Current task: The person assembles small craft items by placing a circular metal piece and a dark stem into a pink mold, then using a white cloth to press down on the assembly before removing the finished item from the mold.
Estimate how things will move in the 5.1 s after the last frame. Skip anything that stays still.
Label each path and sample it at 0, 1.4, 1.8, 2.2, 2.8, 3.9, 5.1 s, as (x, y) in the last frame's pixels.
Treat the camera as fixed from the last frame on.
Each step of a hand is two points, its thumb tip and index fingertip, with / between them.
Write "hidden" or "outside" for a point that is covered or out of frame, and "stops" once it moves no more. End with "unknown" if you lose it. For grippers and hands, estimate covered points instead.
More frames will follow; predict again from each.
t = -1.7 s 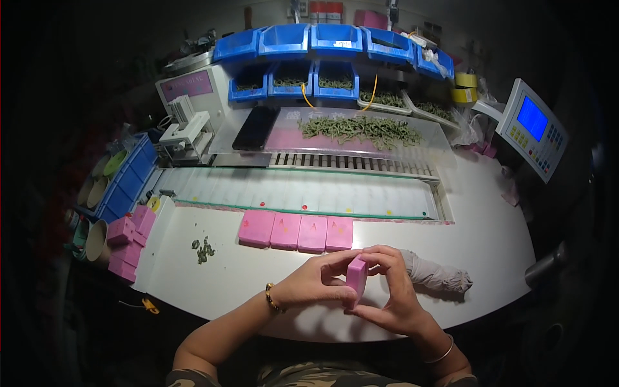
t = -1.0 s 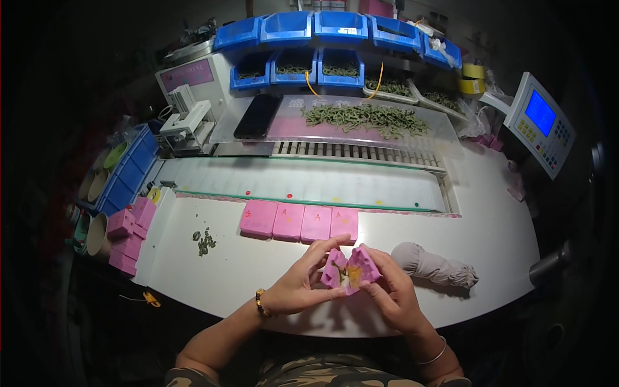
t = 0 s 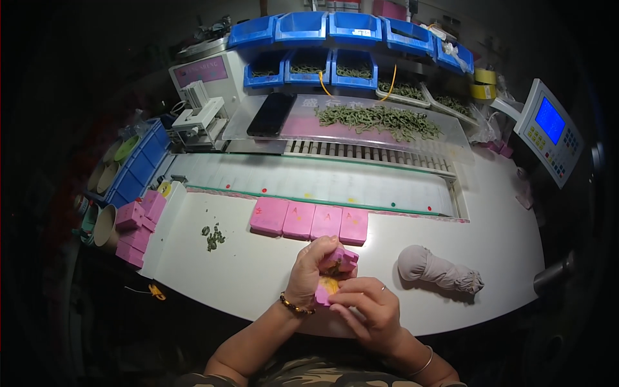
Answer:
pink rubber mold: (335, 276) (345, 292) (348, 293) (346, 290) (341, 288) (337, 292) (334, 293)
dark green wax ring with stem: (335, 269) (359, 261) (360, 262) (356, 267) (359, 269) (359, 261) (414, 254)
left hand: (328, 237)/(339, 253) (354, 268)/(352, 258) (353, 268)/(351, 263) (357, 272)/(350, 267) (351, 269)/(354, 261) (344, 266)/(345, 255) (340, 268)/(339, 256)
right hand: (334, 307)/(335, 294) (367, 266)/(368, 255) (374, 265)/(378, 254) (370, 268)/(377, 270) (364, 268)/(366, 267) (371, 263)/(370, 264) (421, 267)/(422, 265)

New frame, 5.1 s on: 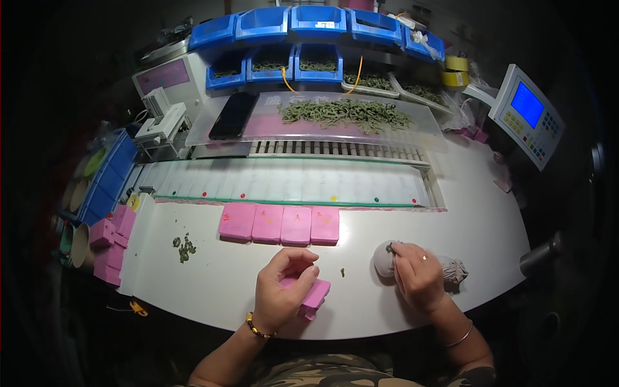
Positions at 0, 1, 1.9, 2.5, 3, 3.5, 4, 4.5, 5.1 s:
pink rubber mold: (310, 296) (308, 306) (343, 260) (324, 260) (336, 264) (332, 269) (319, 265) (298, 243) (338, 254)
white cloth powder pouch: (426, 264) (426, 264) (426, 264) (426, 264) (412, 262) (403, 250) (391, 253) (402, 241) (432, 250)
dark green wax ring with stem: (391, 249) (394, 102) hidden hidden hidden hidden hidden hidden hidden
left hand: (313, 270)/(312, 258) (305, 271)/(311, 270) (316, 235)/(341, 240) (306, 218)/(330, 232) (322, 226)/(340, 238) (306, 229)/(322, 225) (291, 227)/(308, 224) (268, 218)/(302, 221) (326, 248)/(329, 231)
right hand: (399, 261)/(400, 259) (397, 100)/(399, 104) (356, 271)/(345, 261) (349, 289)/(333, 272) (412, 276)/(397, 249) (402, 268)/(387, 244) (396, 271)/(372, 248) (405, 256)/(383, 236) (348, 265)/(350, 238)

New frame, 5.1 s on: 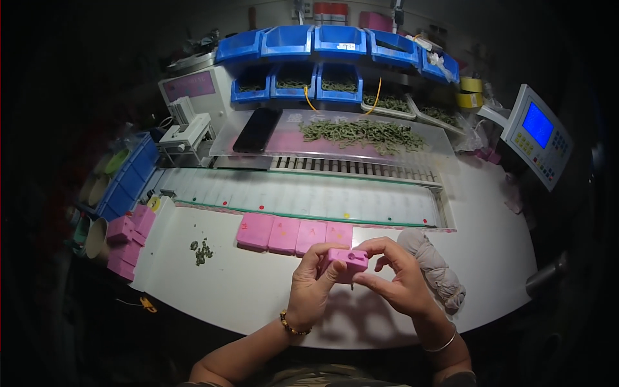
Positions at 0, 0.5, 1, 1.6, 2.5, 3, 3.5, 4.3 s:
pink rubber mold: (347, 264) (357, 243) (302, 192) (292, 184) (244, 176) (244, 176) (244, 176) (198, 181)
pink rubber mold: (339, 235) (339, 235) (339, 235) (338, 242) (369, 266) (367, 289) (364, 289) (362, 290)
left hand: (337, 261)/(341, 246) (351, 269)/(335, 242) (311, 204)/(297, 188) (313, 202)/(295, 181) (365, 271)/(372, 250) (360, 307)/(369, 274) (360, 306)/(363, 273) (201, 185)/(196, 175)
right hand: (357, 279)/(360, 254) (370, 248)/(379, 241) (371, 252)/(380, 222) (342, 255)/(350, 217) (406, 265)/(418, 218) (511, 187)/(522, 174) (523, 176)/(529, 166) (526, 175)/(530, 169)

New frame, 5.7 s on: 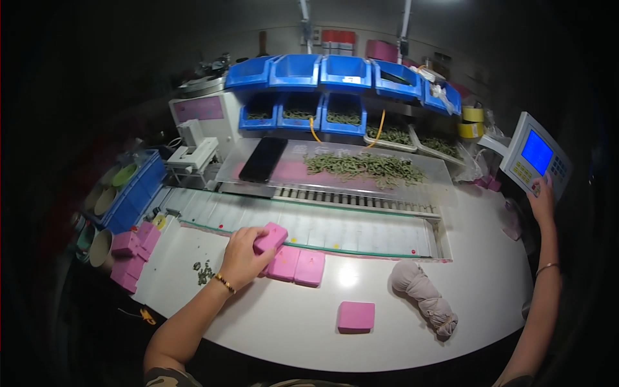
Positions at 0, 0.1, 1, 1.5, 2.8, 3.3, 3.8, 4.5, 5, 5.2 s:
pink rubber mold: (271, 238) (260, 222) (191, 203) (191, 203) (191, 203) (191, 203) (191, 203) hidden hidden hidden
pink rubber mold: (356, 316) (356, 316) (362, 309) (341, 324) (323, 323) (325, 319) (327, 318) (333, 327) (335, 323) (331, 322)
dark green wax ring with stem: hidden hidden hidden hidden (326, 310) (322, 316) (341, 312) (347, 298) (345, 306) (344, 305)
left hand: (270, 250)/(264, 232) (263, 233)/(255, 218) (345, 329)/(357, 285) (343, 349)/(357, 298) (323, 285)/(334, 297) (311, 280)/(327, 293) (310, 277)/(330, 289) (339, 306)/(338, 302) (341, 311)/(339, 306) (336, 308)/(335, 302)
right hand: (531, 193)/(536, 184) (517, 194)/(521, 181) (363, 324)/(373, 287) (348, 342)/(346, 302) (326, 333)/(340, 286) (328, 324)/(330, 311) (342, 321)/(345, 313) (359, 304)/(362, 287) (353, 308)/(356, 305) (363, 297)/(365, 300)

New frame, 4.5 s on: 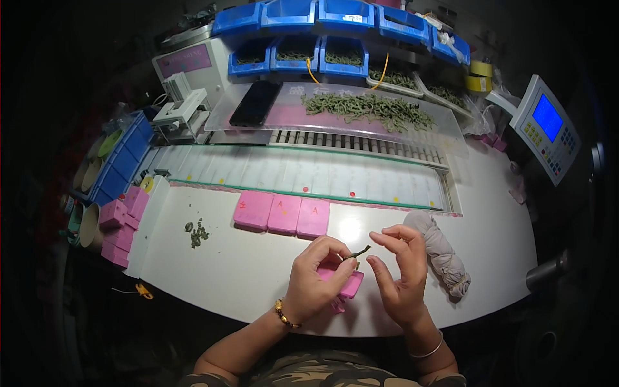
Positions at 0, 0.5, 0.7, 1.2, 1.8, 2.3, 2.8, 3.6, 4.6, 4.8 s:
pink rubber mold: (343, 286) (346, 282) (341, 281) (336, 276) (338, 286) (336, 286) (333, 282) (335, 286) (344, 246) (338, 248)
dark green wax ring with stem: (357, 253) (356, 263) (354, 261) (357, 254) (356, 255) (356, 258) (375, 220) (442, 113) hidden hidden
left hand: (349, 262)/(347, 258) (351, 268)/(350, 262) (346, 264)/(345, 258) (346, 264)/(342, 240) (348, 266)/(346, 250) (347, 267)/(347, 250) (343, 263)/(340, 240) (344, 262)/(344, 246) (331, 206)/(345, 221) (320, 207)/(344, 228)
right hand: (371, 260)/(375, 241) (364, 265)/(368, 261) (376, 252)/(377, 255) (370, 258)/(371, 256) (370, 257)/(369, 254) (368, 259)/(367, 256) (391, 221)/(391, 217) (442, 116)/(440, 112) (347, 283)/(335, 259) (356, 293)/(340, 274)

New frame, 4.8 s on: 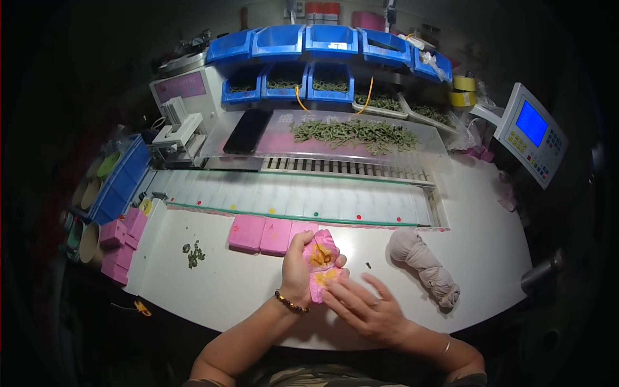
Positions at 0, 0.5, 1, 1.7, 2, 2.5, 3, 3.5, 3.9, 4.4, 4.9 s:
pink rubber mold: (324, 266) (337, 273) (327, 270) (313, 248) (332, 259) (328, 277) (249, 183) (221, 181) stops
pink rubber mold: (302, 230) (302, 230) (302, 230) (302, 230) (302, 230) (302, 230) (302, 230) (327, 236) (343, 246) (333, 229) (306, 233)
white cloth powder pouch: (424, 266) (416, 251) (388, 263) (404, 256) (422, 271) stops
left hand: (308, 230)/(332, 248) (322, 240)/(342, 249) (309, 238)/(323, 241) (294, 224)/(317, 230) (331, 257)/(332, 244) (320, 305)/(336, 264) (261, 195)/(247, 183) (318, 225)/(334, 224) (358, 277)/(355, 217) (344, 255)/(332, 213) (298, 217)/(312, 201)
right hand: (346, 308)/(329, 291) (426, 265)/(423, 234) (394, 288)/(379, 265) (411, 269)/(403, 241) (346, 278)/(347, 245) (354, 272)/(346, 250) (312, 263)/(314, 213) (335, 263)/(345, 209) (342, 269)/(354, 227) (350, 238)/(347, 207) (308, 262)/(321, 251)

